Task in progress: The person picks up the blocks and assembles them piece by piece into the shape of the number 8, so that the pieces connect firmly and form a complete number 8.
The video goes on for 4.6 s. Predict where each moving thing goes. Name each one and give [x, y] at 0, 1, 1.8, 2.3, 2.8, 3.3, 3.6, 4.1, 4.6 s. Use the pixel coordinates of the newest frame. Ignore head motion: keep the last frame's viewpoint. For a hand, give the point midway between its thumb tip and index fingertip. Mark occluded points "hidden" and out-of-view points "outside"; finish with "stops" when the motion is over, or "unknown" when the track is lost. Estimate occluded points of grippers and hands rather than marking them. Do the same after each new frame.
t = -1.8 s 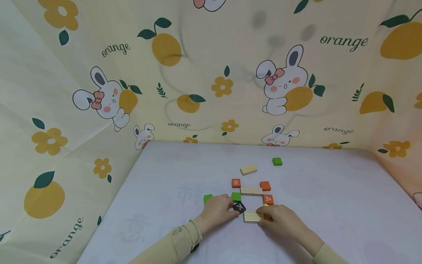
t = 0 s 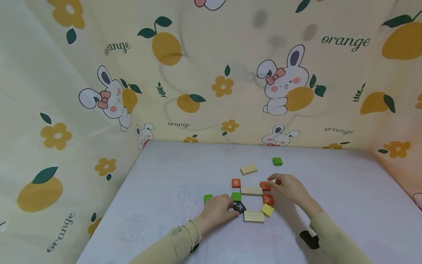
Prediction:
green square block: [278, 161] [277, 162] [274, 163] [265, 171] [261, 176] stops
left hand: [239, 211] [238, 211] [238, 210] [238, 211] [238, 211] [239, 210] [239, 210] [238, 210] [231, 204]
right hand: [271, 183] [286, 159] [281, 161] [272, 168] [267, 173] stops

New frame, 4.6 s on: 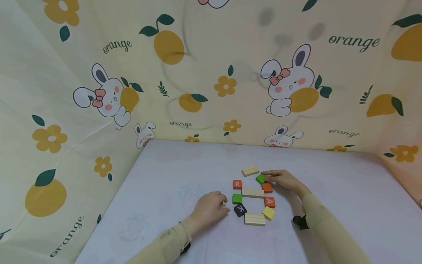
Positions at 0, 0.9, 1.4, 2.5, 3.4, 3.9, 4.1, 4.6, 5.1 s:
green square block: [209, 200] [209, 200] [210, 195] [227, 178] [236, 175] [240, 175] stops
left hand: [232, 206] [211, 199] [211, 194] [228, 176] [239, 174] [242, 174] stops

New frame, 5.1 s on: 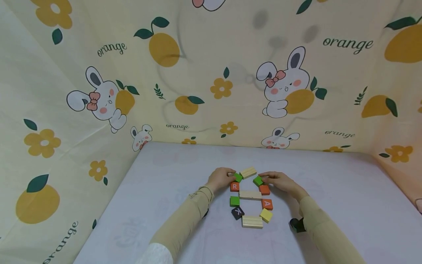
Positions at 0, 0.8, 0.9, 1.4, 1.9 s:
right hand: [264, 177] [263, 172] [261, 171] [256, 168] [256, 169]

